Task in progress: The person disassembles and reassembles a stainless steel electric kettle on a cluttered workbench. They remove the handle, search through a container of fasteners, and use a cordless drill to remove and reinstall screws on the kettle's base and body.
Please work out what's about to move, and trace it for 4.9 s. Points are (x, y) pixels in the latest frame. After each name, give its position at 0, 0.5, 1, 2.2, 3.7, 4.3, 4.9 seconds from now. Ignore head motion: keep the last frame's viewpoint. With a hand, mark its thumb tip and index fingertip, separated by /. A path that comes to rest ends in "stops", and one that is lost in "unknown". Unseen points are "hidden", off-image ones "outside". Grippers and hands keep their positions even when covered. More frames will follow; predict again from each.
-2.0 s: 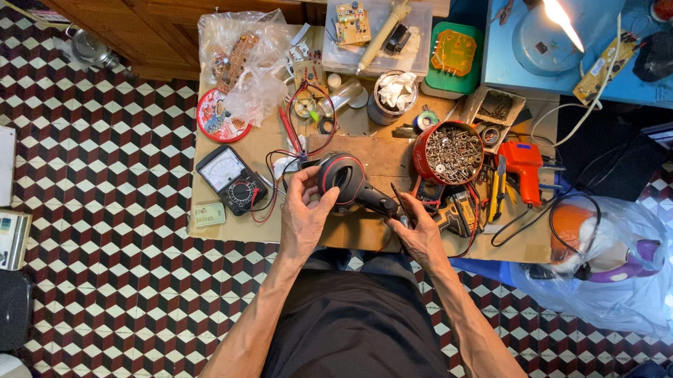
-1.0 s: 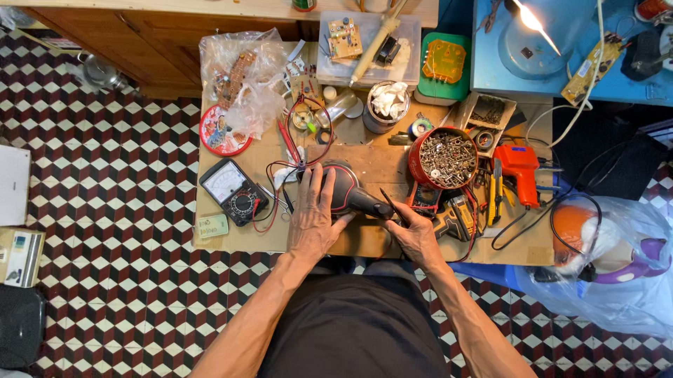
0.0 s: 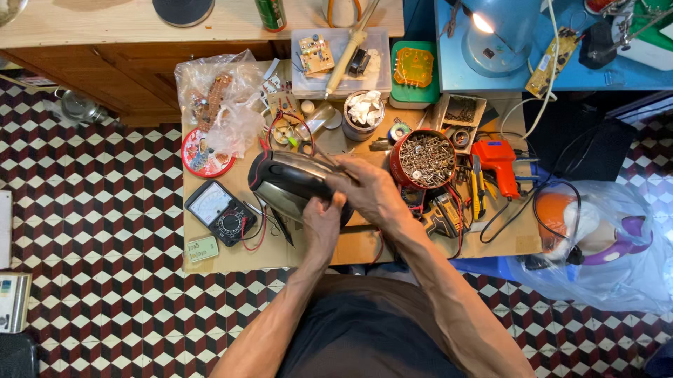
stainless steel electric kettle: (297, 186) (327, 191) (327, 185) (348, 190) (358, 187) (364, 181) (330, 182)
thin dark metal tweezers: (334, 165) (397, 186) hidden (393, 183) (391, 181) (407, 194) (419, 179)
left hand: (342, 198)/(336, 201) (326, 178)/(324, 187) (325, 177)/(328, 182) (340, 164)/(330, 158) (330, 174)/(320, 170) (361, 191)/(351, 176) (355, 204)/(347, 186)
right hand: (331, 179)/(328, 158) (393, 197)/(390, 191) (359, 190)/(363, 165) (389, 188)/(389, 183) (386, 186)/(389, 180) (405, 199)/(400, 197) (401, 182)/(393, 177)

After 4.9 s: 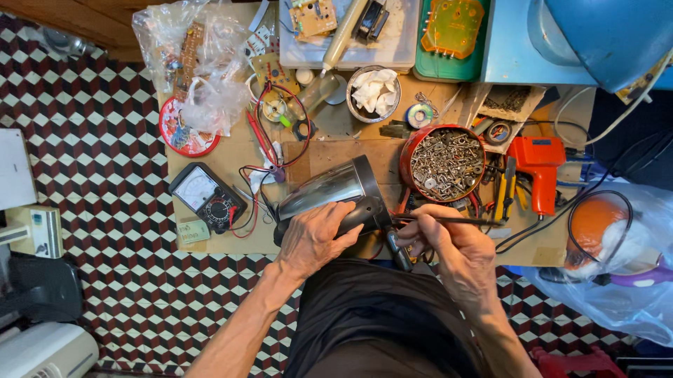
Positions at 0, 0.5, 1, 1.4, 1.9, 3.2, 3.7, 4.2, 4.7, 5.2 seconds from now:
thin dark metal tweezers: (447, 220) (406, 225) (388, 234) (437, 215) (422, 224) (384, 224) (383, 239) (378, 248) (385, 247) (383, 233)
right hand: (422, 222)/(412, 208) (387, 222)/(388, 208) (378, 234)/(372, 216) (418, 215)/(415, 206) (418, 207)/(422, 183) (373, 226)/(376, 213) (365, 226)/(375, 225) (366, 237)/(370, 226) (367, 234)/(375, 232) (365, 228)/(376, 221)

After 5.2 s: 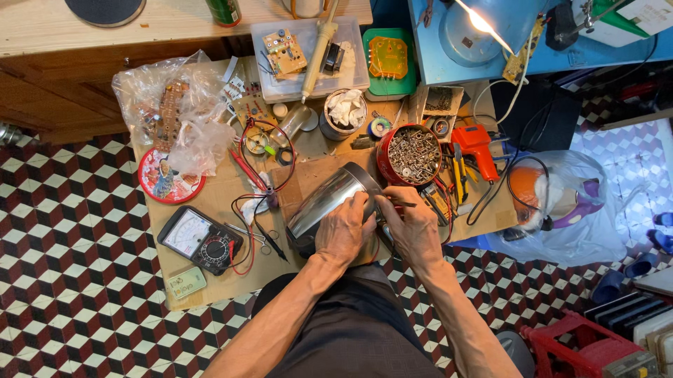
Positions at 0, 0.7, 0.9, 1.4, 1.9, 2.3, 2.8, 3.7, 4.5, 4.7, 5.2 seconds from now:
stainless steel electric kettle: (332, 205) (333, 204) (333, 205) (333, 204) (333, 204) (333, 205) (333, 206) (338, 207) (308, 201) (306, 201) (309, 205)
thin dark metal tweezers: (397, 201) (394, 201) (398, 205) (395, 214) (397, 202) (395, 208) (400, 208) (405, 210) (375, 228) (373, 223) (369, 220)
left hand: (375, 216)/(363, 203) (375, 219)/(364, 202) (375, 217)/(363, 201) (374, 216)/(361, 199) (373, 215)/(361, 199) (374, 216)/(360, 195) (374, 215)/(360, 201) (385, 225)/(366, 233) (360, 232)/(341, 232) (359, 235)/(340, 231) (361, 219)/(356, 227)
right hand: (382, 203)/(390, 193) (375, 196)/(389, 195) (383, 204)/(387, 196) (384, 215)/(384, 204) (383, 205)/(386, 194) (381, 208)/(386, 200) (385, 207)/(391, 199) (389, 206)/(396, 203) (380, 243)/(381, 231) (378, 231)/(383, 230) (379, 226)/(373, 238)

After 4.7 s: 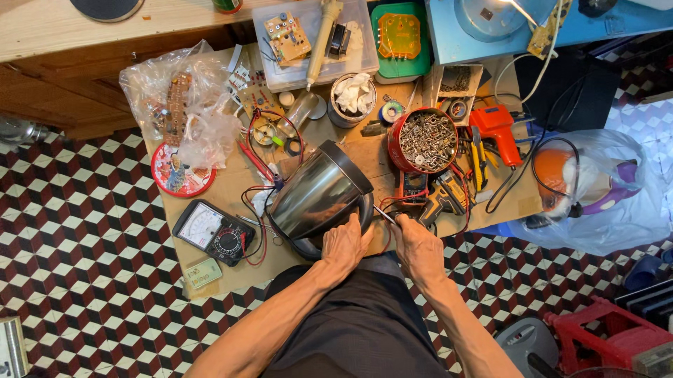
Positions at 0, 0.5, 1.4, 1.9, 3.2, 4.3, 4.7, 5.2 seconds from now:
thin dark metal tweezers: (387, 217) (383, 214) (376, 192) (381, 184) (386, 191) (367, 233) stops
left hand: (373, 229)/(354, 225) (375, 214)/(370, 221) (377, 234)/(373, 213) (374, 252)/(363, 231) (321, 247)/(288, 176) (334, 230)/(322, 175) (334, 232)/(325, 181) (336, 229)/(327, 179)
right hand: (392, 226)/(398, 225) (393, 220)/(387, 233) (365, 202)/(368, 208) (366, 193)/(369, 201) (375, 196)/(374, 209) (369, 240)/(377, 219) stops

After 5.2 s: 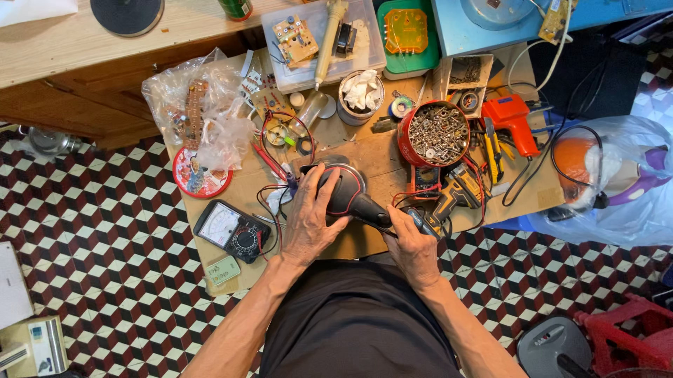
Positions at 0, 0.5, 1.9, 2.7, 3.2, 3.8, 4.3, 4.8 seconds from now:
stainless steel electric kettle: (341, 191) (341, 192) (343, 187) (352, 188) (358, 188) (355, 183) stops
thin dark metal tweezers: (376, 227) (378, 229) (381, 224) (394, 228) (393, 226) (396, 229) (389, 219) (392, 219)
left hand: (348, 220)/(335, 170) (343, 218)/(308, 158) (349, 216)/(336, 185) (365, 210)/(345, 152) (362, 220)/(353, 150) (358, 216)/(333, 157) (362, 214)/(340, 157) (361, 209)/(343, 186)
right hand: (387, 233)/(391, 206) (387, 232)/(392, 208) (386, 227)/(394, 201) (396, 232)/(403, 204) (398, 234)/(404, 207) (398, 233)/(410, 201) (395, 221)/(401, 195) (396, 224)/(402, 196)

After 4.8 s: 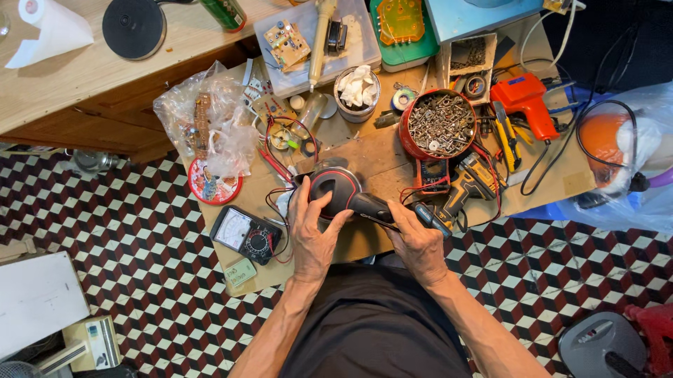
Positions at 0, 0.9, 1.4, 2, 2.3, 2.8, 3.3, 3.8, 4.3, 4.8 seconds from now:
thin dark metal tweezers: (382, 224) hidden hidden hidden hidden hidden hidden hidden (384, 230) (396, 230)
left hand: (348, 215)/(327, 193) (354, 238)/(334, 201) (343, 220)/(343, 197) (343, 221)/(342, 202) (348, 200)/(349, 206) (345, 202)/(345, 208) (345, 202)/(346, 208) (363, 253)/(345, 203) (336, 163)/(290, 128) (322, 182)/(325, 175)
right hand: (388, 228)/(390, 199) (392, 232)/(394, 230) (395, 236)/(396, 231) (397, 237)/(398, 233) (401, 235)/(400, 235) (397, 237)/(401, 232) (394, 238)/(395, 228) (397, 233)/(398, 226) (389, 233)/(387, 209) (391, 231)/(394, 204)

